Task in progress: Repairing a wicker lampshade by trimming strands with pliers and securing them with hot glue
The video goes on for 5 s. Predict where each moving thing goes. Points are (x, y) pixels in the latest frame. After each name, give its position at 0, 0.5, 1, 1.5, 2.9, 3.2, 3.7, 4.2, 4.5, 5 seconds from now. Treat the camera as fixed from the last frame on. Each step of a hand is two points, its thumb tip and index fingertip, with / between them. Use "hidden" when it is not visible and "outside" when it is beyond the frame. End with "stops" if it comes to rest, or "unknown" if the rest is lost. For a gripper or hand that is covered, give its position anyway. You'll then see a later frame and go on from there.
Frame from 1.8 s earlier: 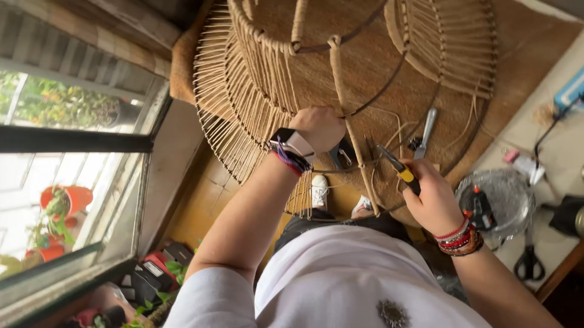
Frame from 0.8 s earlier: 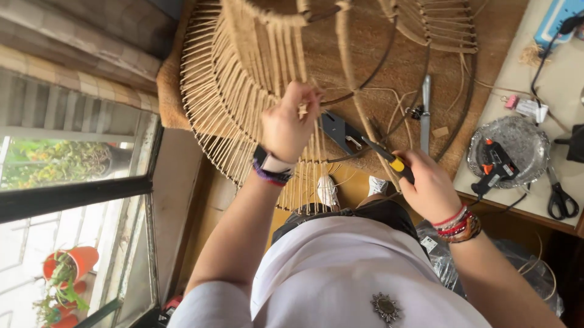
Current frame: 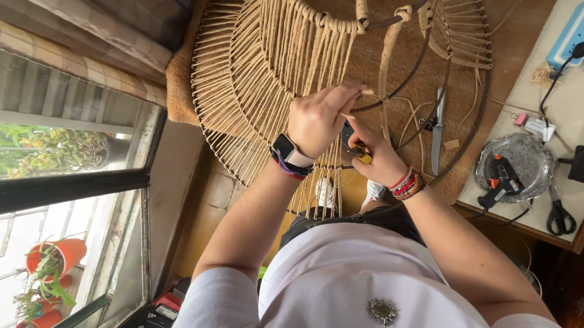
yellow and black pliers: (360, 152) (389, 169) (418, 142) (425, 146) (398, 130) (399, 129) (397, 135) (431, 138) (453, 134) (453, 129)
short tan wicker strand: (363, 92) (355, 79) (366, 73) (365, 75) (349, 122) (352, 124) (359, 133) (383, 136) (381, 138) (379, 132)
left hand: (353, 93)/(359, 88) (350, 85)/(353, 84) (362, 80)/(363, 71) (365, 83)/(359, 77) (369, 137)/(364, 133) (369, 138)/(363, 133) (370, 141)/(367, 134) (377, 143)/(385, 132) stops
right hand: (360, 157)/(347, 116) (403, 194)/(391, 189) (431, 159)/(418, 150) (436, 161)/(423, 148) (421, 136)/(419, 122) (424, 135)/(414, 113) (414, 143)/(407, 119) (427, 146)/(429, 127) (438, 155)/(455, 152) (430, 125)/(436, 106)

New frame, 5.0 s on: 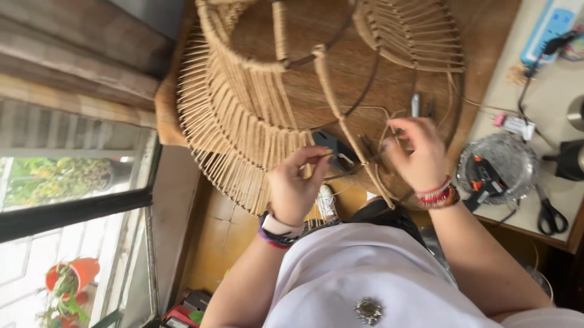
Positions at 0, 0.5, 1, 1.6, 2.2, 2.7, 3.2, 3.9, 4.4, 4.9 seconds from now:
black and orange hot glue gun: (486, 180) (486, 180) (486, 180) (486, 180) (486, 180) (486, 180) (486, 180) (488, 168) (512, 166) (456, 154)
short tan wicker strand: (327, 154) (307, 135) (302, 127) (300, 124) (305, 131) (336, 143) (344, 142) (365, 145) (365, 147) (350, 143)
long tan wicker strand: hidden hidden hidden (313, 67) (253, 55) (291, 69) (253, 66) stops
left hand: (326, 161)/(328, 155) (308, 124)/(304, 121) (309, 53)/(303, 39) (311, 34)/outside (293, 107)/(299, 106) (315, 147)/(330, 139) (337, 145)/(343, 141) (357, 143)/(360, 144) (355, 144)/(358, 145) (344, 144)/(346, 144)
right hand: (390, 139)/(392, 121) (315, 134)/(313, 127) (313, 119)/(307, 116) (305, 117)/(300, 114) (309, 128)/(305, 127) (345, 134)/(342, 129) (376, 137)/(376, 126) (463, 182)/(472, 182) (509, 175)/(512, 169) (454, 182)/(466, 151)

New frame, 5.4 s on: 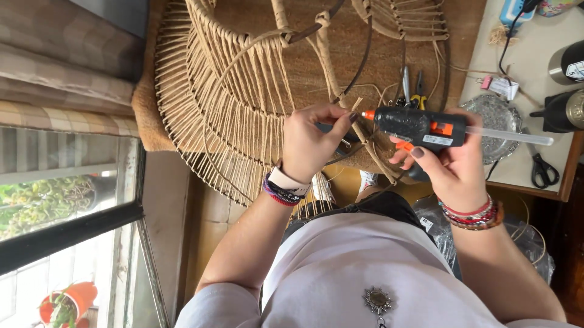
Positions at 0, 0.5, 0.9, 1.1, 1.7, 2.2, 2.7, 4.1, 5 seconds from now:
black and orange hot glue gun: (420, 129) (410, 122) (408, 120) (408, 120) (410, 117) (417, 116) (484, 127) (480, 137) (480, 137)
short tan wicker strand: (356, 106) (356, 105) (357, 104) (357, 104) (358, 105) (359, 104) (349, 114) (316, 130) (334, 126)
long tan wicker strand: (255, 41) (255, 41) (255, 41) (255, 41) (255, 41) (255, 41) (255, 41) (318, 42) (333, 83)
left hand: (349, 118)/(349, 119) (348, 118)/(349, 125) (348, 118)/(348, 124) (350, 117)/(349, 123) (350, 118)/(349, 122) (351, 119)/(350, 123) (342, 123)/(348, 119) (317, 141)/(318, 139) (330, 139)/(332, 126)
right hand: (414, 149)/(442, 127) (410, 135)/(437, 122) (406, 132)/(434, 121) (405, 134)/(434, 121) (408, 131)/(437, 118) (412, 132)/(443, 115) (486, 128)/(481, 130) (340, 98)/(334, 98) (333, 109)/(336, 100)

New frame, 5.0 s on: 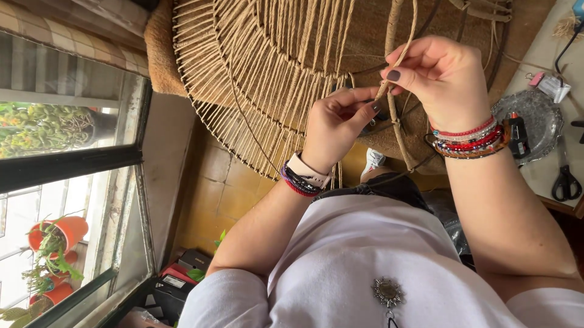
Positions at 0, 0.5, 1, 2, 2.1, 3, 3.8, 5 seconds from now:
yellow and black pliers: (467, 79) (467, 79) (467, 79) (467, 79) (467, 79) (489, 89) (420, 116) (426, 111)
short tan wicker strand: (381, 93) (381, 92) (385, 90) (382, 92) (383, 93) (382, 97) (382, 103) (361, 116)
long tan wicker strand: (411, 32) (414, 30) (414, 30) (410, 20) (410, 17) (406, 3) outside outside
left hand: (373, 107)/(379, 92) (379, 107)/(379, 92) (381, 102)/(380, 99) (382, 102)/(381, 99) (384, 103)/(383, 100) (384, 106)/(382, 105) (380, 108)/(378, 108) (365, 128)/(334, 135)
right hand: (385, 72)/(392, 61) (384, 69)/(393, 62) (384, 75)/(393, 67) (434, 85)/(433, 76) (442, 105)/(446, 95) (478, 130)/(463, 110) (443, 119)/(434, 103) (442, 125)/(435, 101)

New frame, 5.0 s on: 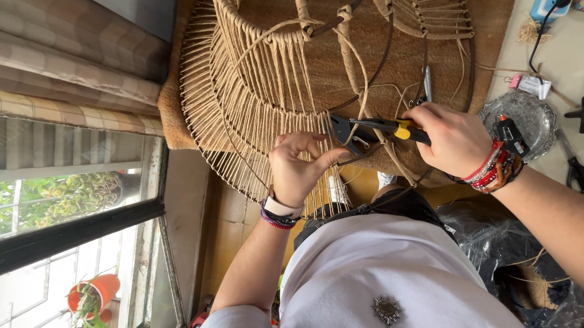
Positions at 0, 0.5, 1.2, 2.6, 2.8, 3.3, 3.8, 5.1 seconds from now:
yellow and black pliers: (398, 128) (392, 130) (386, 132) (416, 107) (407, 108) stops
dark gray staple gun: (352, 135) (352, 135) (352, 135) (352, 135) (352, 135) (347, 133) (359, 162) (358, 126)
short tan wicker strand: (347, 141) (359, 129) (352, 128) (364, 128) (352, 116) (358, 122) (347, 120) (337, 118)
long tan wicker strand: (349, 44) (351, 43) (348, 43) (343, 44) (333, 40) (334, 40) (340, 42) (354, 49)
left hand: (343, 152)/(318, 162) (357, 134)/(358, 132) (351, 136)/(353, 133) (361, 130)/(363, 120) (343, 126)/(353, 134) (357, 124)/(356, 109) (346, 122)/(356, 126) (332, 128)/(337, 124)
right hand: (422, 138)/(409, 117) (415, 145)/(401, 116) (414, 141)/(403, 121) (400, 132)/(414, 114) (398, 142)/(399, 144) (360, 152)/(360, 133) (354, 183)/(374, 164) (381, 141)/(380, 120)

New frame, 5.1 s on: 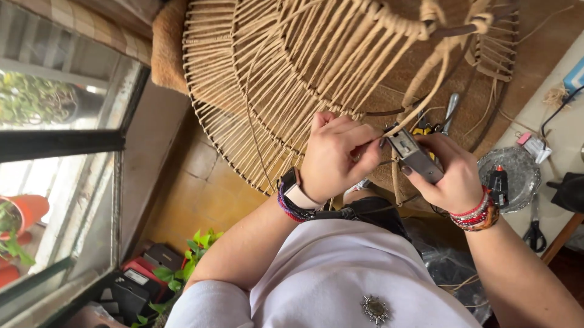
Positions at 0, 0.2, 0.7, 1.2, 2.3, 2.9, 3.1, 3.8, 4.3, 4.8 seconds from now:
dark gray staple gun: (415, 156) (413, 153) (407, 151) (409, 151) (418, 152) (428, 164) (432, 167) (440, 172) (503, 165) (447, 159)
short tan wicker strand: (387, 134) (387, 134) (383, 132) (387, 133) (392, 139) (400, 143) (403, 144) (410, 133) (412, 131) (430, 138)
long tan wicker strand: (443, 66) (449, 64) (447, 68) (447, 68) (447, 63) (448, 66) (448, 66) (426, 58) (416, 52) (411, 54)
left hand: (379, 144)/(382, 140) (380, 144)/(380, 140) (379, 141)/(378, 142) (381, 143)/(380, 142) (383, 150)/(387, 146) (394, 153)/(392, 149) (393, 147)/(392, 156) (413, 116)/(413, 113) (421, 134)/(424, 134) (427, 140)/(441, 132)
right hand: (409, 167)/(414, 144) (408, 164)/(418, 143) (412, 160)/(419, 154) (404, 162)/(413, 144) (412, 154)/(420, 137) (410, 160)/(428, 148) (420, 157)/(431, 147) (428, 159)/(436, 153) (452, 173)/(466, 165) (419, 174)/(424, 169)

